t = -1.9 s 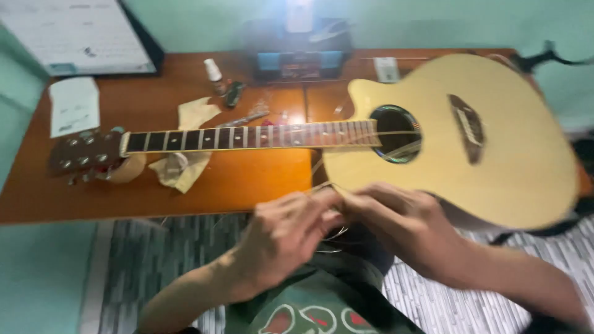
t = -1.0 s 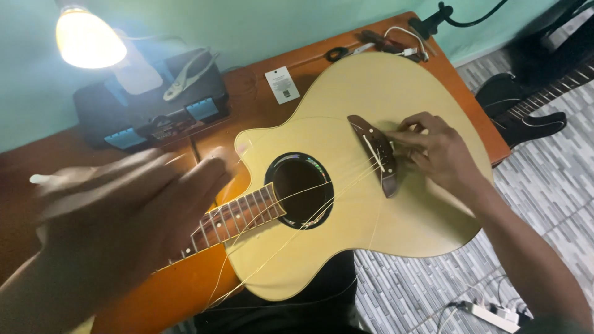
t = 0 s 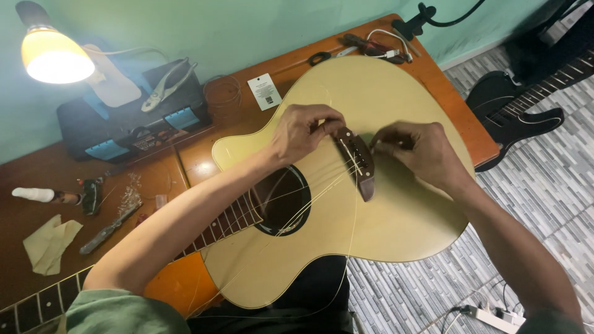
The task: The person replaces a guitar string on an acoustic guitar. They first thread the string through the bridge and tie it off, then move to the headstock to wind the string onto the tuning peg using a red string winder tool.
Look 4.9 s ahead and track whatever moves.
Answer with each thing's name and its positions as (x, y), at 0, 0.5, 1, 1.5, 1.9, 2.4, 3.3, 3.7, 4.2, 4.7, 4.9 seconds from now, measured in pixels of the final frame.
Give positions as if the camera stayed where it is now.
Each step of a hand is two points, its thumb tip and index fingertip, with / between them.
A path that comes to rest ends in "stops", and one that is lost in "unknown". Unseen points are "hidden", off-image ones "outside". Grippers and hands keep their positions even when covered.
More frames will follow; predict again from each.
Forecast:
thin steel guitar string: (320, 100) (313, 101) (313, 102) (312, 101) (312, 101) (311, 98) (308, 99) stops
white bridge pin: hidden hidden (364, 126) (365, 126) (365, 126) (355, 130) (355, 131) (349, 132) stops
left hand: (341, 122)/(346, 121) (339, 132)/(345, 129) (338, 134)/(344, 132) (340, 135)/(344, 131) (340, 136)/(347, 132) (340, 136)/(348, 132) (336, 132)/(344, 128) stops
right hand: (376, 150)/(374, 138) (369, 132)/(358, 127) (374, 131)/(361, 136) (367, 135)/(356, 132) (363, 129)/(363, 113) (358, 131)/(353, 121) (359, 127)/(355, 128) (358, 129)/(354, 141) stops

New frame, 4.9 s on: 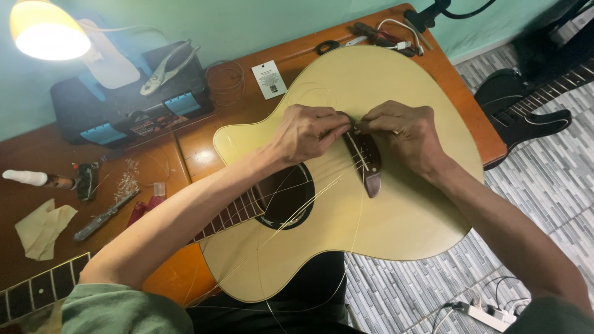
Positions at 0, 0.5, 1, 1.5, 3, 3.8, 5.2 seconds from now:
white bridge pin: (357, 128) (359, 127) (359, 128) (357, 128) (361, 127) (366, 119) (356, 127)
right hand: (369, 123)/(363, 133) (372, 120)/(368, 130) (369, 119)/(362, 134) (369, 119)/(361, 133) (375, 121)/(367, 130) (377, 122)/(372, 125) (361, 132)/(357, 127)

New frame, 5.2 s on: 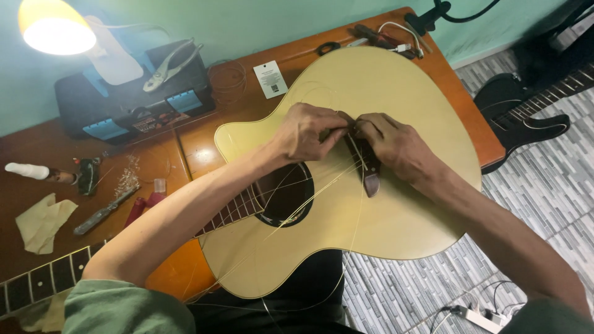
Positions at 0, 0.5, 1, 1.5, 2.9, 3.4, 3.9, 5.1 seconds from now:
thin steel guitar string: (314, 87) (310, 88) (315, 88) (317, 87) (279, 181) (281, 184) (286, 169) (86, 302)
left hand: (343, 129)/(354, 127) (344, 130)/(351, 130) (345, 132)/(356, 127) (348, 130)/(356, 129) (347, 134)/(353, 130) (341, 124)/(336, 137) (324, 123)/(308, 136) unknown
right hand: (361, 132)/(357, 127) (365, 132)/(356, 124) (366, 133)/(358, 133) (374, 129)/(366, 124) (366, 125)/(357, 128) (364, 128)/(366, 130) (326, 109)/(349, 123) (310, 164)/(305, 157)

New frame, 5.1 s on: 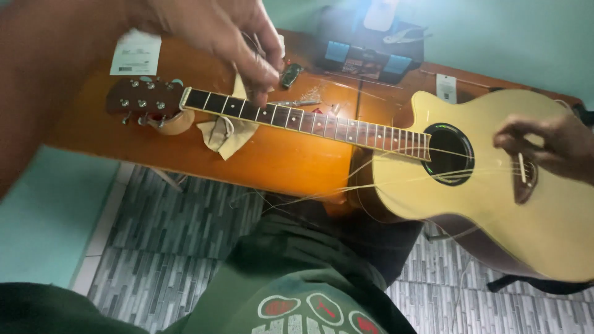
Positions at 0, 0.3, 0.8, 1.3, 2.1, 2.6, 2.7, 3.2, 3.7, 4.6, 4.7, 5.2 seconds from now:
thin steel guitar string: (375, 108) (358, 91) (302, 42) (299, 55) (266, 34) (245, 31) (239, 38) (196, 59) (189, 49) (164, 32) (173, 44) (189, 89)
right hand: (501, 146)/(494, 141) (425, 128)/(420, 133) (291, 56)/(306, 82) (263, 62)/(279, 88) (209, 75)/(251, 105) (212, 72)/(227, 97) (203, 68)/(213, 93) (124, 109)/(121, 111) (85, 59)/(107, 76) (136, 55)/(140, 69) (147, 42)/(155, 58) (218, 82)/(211, 88)

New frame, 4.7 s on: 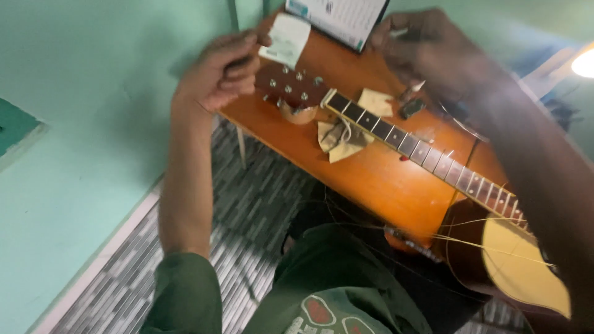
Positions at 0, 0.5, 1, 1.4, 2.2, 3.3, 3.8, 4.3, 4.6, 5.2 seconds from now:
thin steel guitar string: (325, 45) (310, 85) (379, 134) (361, 137) (574, 230) (476, 130) stops
bronze guitar string: (450, 238) (450, 238) (450, 238) (450, 238) (513, 223) (408, 217) (391, 116) (384, 139) (401, 156) hidden
bronze guitar string: (469, 222) (469, 222) (469, 222) (469, 222) (547, 220) (471, 147) stops
left hand: (251, 43)/(270, 49) (265, 26)/(272, 31) (320, 49)/(313, 59) (333, 71)/(331, 59) (533, 192)/outside (364, 103)/(381, 93) (367, 71)/(379, 56) (315, 118)/(322, 106) (341, 121)/(352, 122) (421, 163)/(422, 166)
right hand: (374, 46)/(368, 60) (382, 94)/(369, 96) (571, 185)/(556, 147) outside outside (584, 294)/(593, 293) (406, 167)/(397, 161) outside/(320, 8) (381, 28)/outside (407, 29)/(382, 15)

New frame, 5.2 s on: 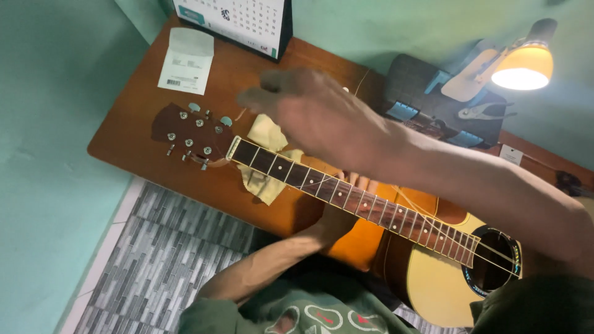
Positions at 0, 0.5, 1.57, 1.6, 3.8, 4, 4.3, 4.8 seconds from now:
red string winder: hidden hidden (183, 166) (184, 163) (166, 162) (163, 164) (163, 161) (168, 159)
bronze guitar string: hidden hidden (339, 194) (338, 193) hidden (351, 201) (334, 200) (335, 198)
left hand: (362, 185)/(363, 189) (369, 225)/(367, 220) (193, 152)/(186, 141) (194, 152)/(188, 141) (167, 145)/(163, 148) (177, 147)/(176, 145) stops
right hand: (289, 105)/(249, 103) (256, 125)/(255, 129) (225, 150)/(222, 145) (224, 150)/(221, 145) (290, 173)/(284, 163) (383, 210)/(383, 194) (356, 226)/(360, 210) (280, 193)/(274, 143)

